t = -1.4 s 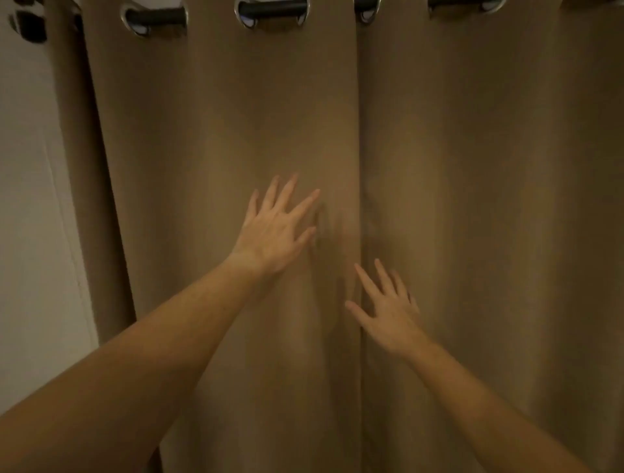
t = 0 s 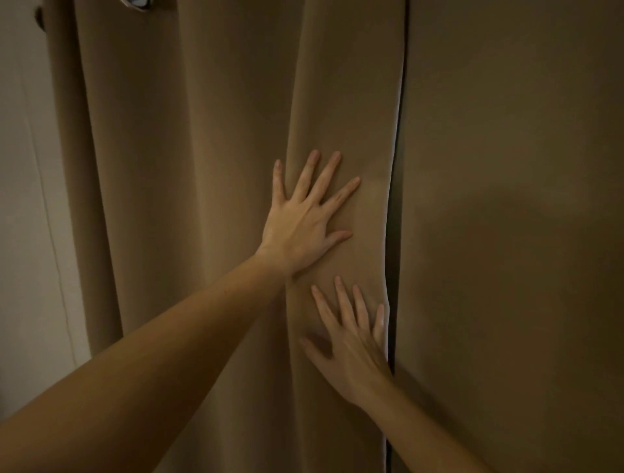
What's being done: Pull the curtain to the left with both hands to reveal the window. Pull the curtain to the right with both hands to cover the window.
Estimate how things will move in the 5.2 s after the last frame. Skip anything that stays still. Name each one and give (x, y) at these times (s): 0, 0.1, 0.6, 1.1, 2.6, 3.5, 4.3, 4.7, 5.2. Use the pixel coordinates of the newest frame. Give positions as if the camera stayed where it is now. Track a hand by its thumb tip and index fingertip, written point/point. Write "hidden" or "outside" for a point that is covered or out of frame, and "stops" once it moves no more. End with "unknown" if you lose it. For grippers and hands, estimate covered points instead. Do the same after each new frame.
brown curtain panel: (234, 229) (227, 229) (202, 227) (161, 221) (109, 232) (139, 247) (139, 247) (139, 247) hidden
brown curtain panel: (512, 234) (512, 234) (512, 234) (512, 234) (512, 234) (512, 234) (512, 234) (512, 234) outside
left hand: (353, 228)/(354, 170) (340, 228)/(341, 171) (261, 220)/(257, 173) (185, 214)/(176, 172) (113, 207)/(100, 169) (175, 212)/(170, 176) (315, 201)/(306, 155) (388, 181)/(385, 128) (487, 184)/(476, 113)
right hand: (302, 339)/(319, 285) (290, 336)/(306, 283) (211, 320)/(225, 273) (138, 302)/(152, 261) (75, 288)/(89, 255) (165, 328)/(169, 286) (291, 342)/(300, 293) (342, 319)/(356, 272) (400, 315)/(417, 270)

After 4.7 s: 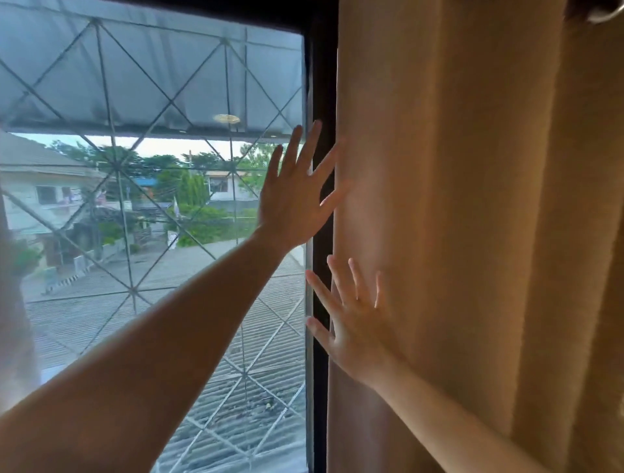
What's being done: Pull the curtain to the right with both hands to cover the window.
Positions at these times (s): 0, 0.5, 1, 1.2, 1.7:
brown curtain panel: (478, 234) (472, 234) (545, 222) (582, 217) (618, 218)
left hand: (352, 181)/(337, 133) (415, 187)/(403, 133) (468, 183)/(451, 132) (495, 184)/(479, 133) (549, 186)/(532, 139)
right hand: (308, 315)/(313, 268) (348, 298)/(355, 257) (405, 284)/(409, 251) (435, 282)/(437, 251) (486, 273)/(486, 245)

